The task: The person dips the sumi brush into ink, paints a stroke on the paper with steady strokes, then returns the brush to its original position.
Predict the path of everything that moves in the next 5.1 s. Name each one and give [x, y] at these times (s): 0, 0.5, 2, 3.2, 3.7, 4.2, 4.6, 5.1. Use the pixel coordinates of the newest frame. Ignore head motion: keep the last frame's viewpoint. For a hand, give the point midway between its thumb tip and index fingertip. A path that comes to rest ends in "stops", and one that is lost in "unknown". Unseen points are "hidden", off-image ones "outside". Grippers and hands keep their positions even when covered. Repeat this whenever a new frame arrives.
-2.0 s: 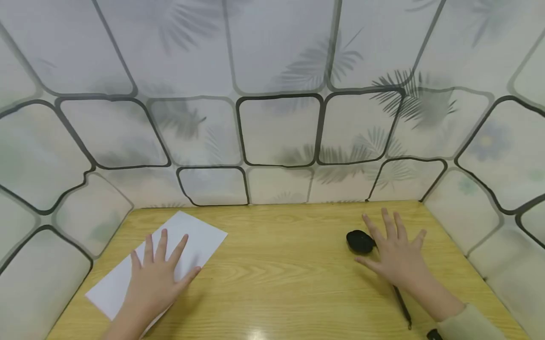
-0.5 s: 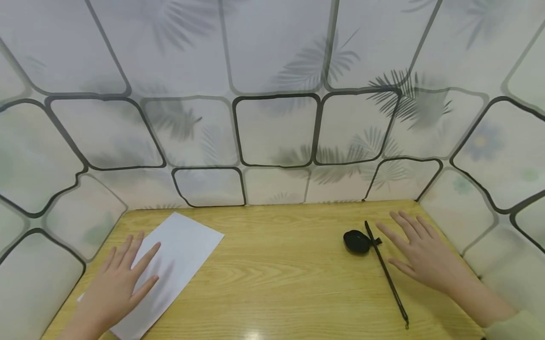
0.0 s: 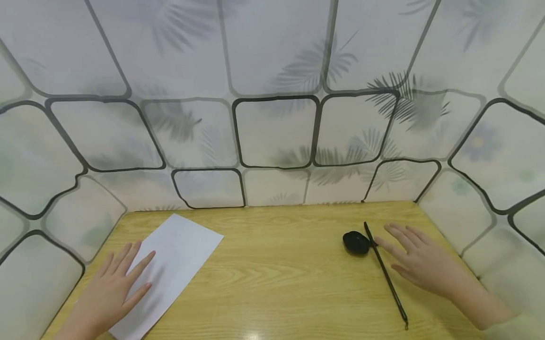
white sheet of paper: [157, 273] [157, 273] [157, 273] [160, 273] [164, 275] [174, 274] [182, 273] [191, 274]
dark sumi brush: [386, 273] [386, 273] [386, 273] [384, 273] [383, 272] [381, 267] [377, 264] [377, 260]
left hand: [154, 271] [154, 276] [146, 289] [153, 294] [157, 296] [170, 295] [180, 295] [190, 296]
right hand: [382, 251] [378, 260] [378, 269] [381, 271] [380, 271] [381, 267] [379, 263] [378, 259]

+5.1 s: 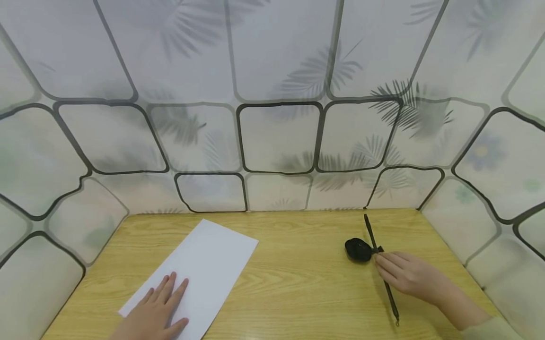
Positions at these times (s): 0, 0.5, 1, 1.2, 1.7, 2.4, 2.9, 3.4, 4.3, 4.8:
white sheet of paper: [192, 278] [204, 277] [215, 275] [219, 274] [227, 274] [235, 272] [240, 271] [246, 272] [260, 268] [264, 267]
dark sumi brush: [381, 266] [379, 262] [373, 256] [371, 254] [375, 252] [383, 243] [385, 238] [391, 236] [401, 231] [401, 228]
left hand: [190, 300] [203, 300] unknown
right hand: [380, 267] [379, 261] [372, 254] [371, 252] [376, 243] [381, 236] [381, 233] [385, 232] [392, 228] [393, 229]

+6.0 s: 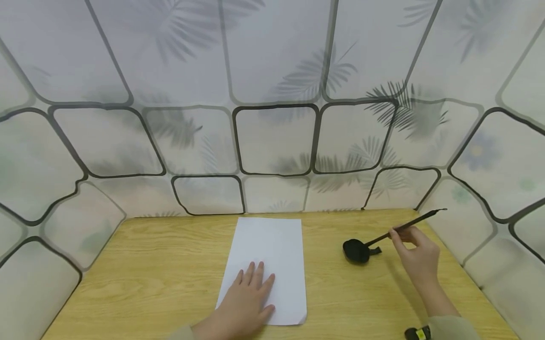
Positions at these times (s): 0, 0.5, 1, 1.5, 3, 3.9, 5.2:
dark sumi brush: [399, 230] [400, 228] [402, 228] [407, 227] [415, 230] [426, 234] [421, 233]
left hand: [274, 290] [254, 298] [247, 301] [251, 302] [257, 302] unknown
right hand: [392, 231] [392, 229] [395, 228] [400, 226] [410, 229] [420, 232] [416, 232]

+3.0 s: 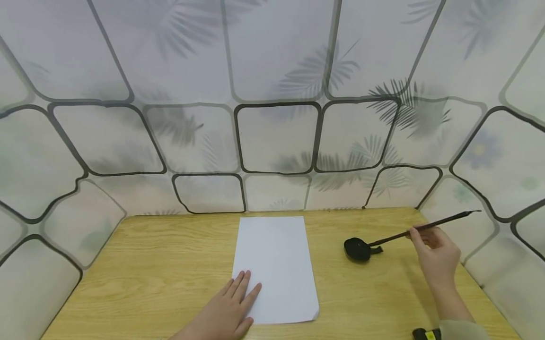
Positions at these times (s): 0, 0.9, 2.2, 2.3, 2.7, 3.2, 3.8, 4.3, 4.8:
dark sumi brush: [416, 230] [427, 233] [423, 232] [427, 234] [422, 231] [430, 233] [433, 233] [429, 224] [409, 216]
right hand: [412, 228] [422, 231] [417, 231] [422, 232] [416, 230] [425, 230] [428, 231] [422, 223] [403, 214]

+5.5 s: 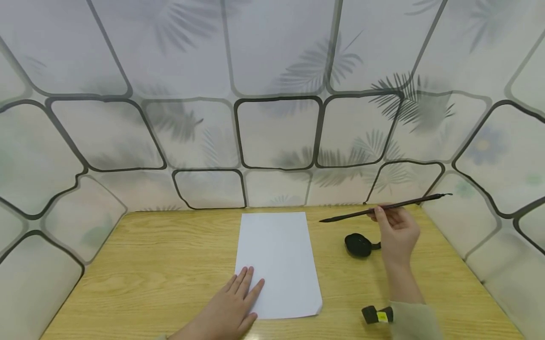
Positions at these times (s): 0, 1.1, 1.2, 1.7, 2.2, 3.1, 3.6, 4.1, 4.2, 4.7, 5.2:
dark sumi brush: [381, 209] [333, 217] [329, 219] [312, 225] [301, 229] [289, 232] stops
right hand: [377, 207] [330, 217] [326, 218] [307, 224] [297, 228] [284, 231] stops

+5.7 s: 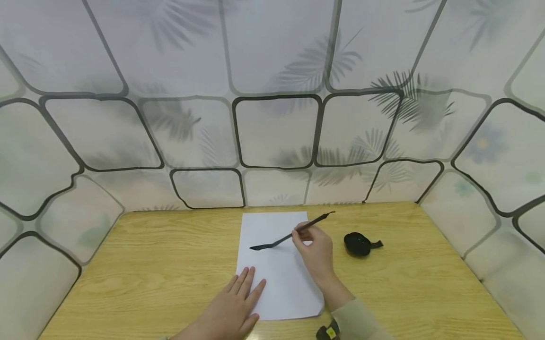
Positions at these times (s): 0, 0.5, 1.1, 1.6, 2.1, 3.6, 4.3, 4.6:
dark sumi brush: [298, 230] [308, 230] [321, 230] [327, 230] [333, 231] stops
right hand: [293, 231] [303, 230] [314, 230] [321, 231] [326, 231] [328, 232] stops

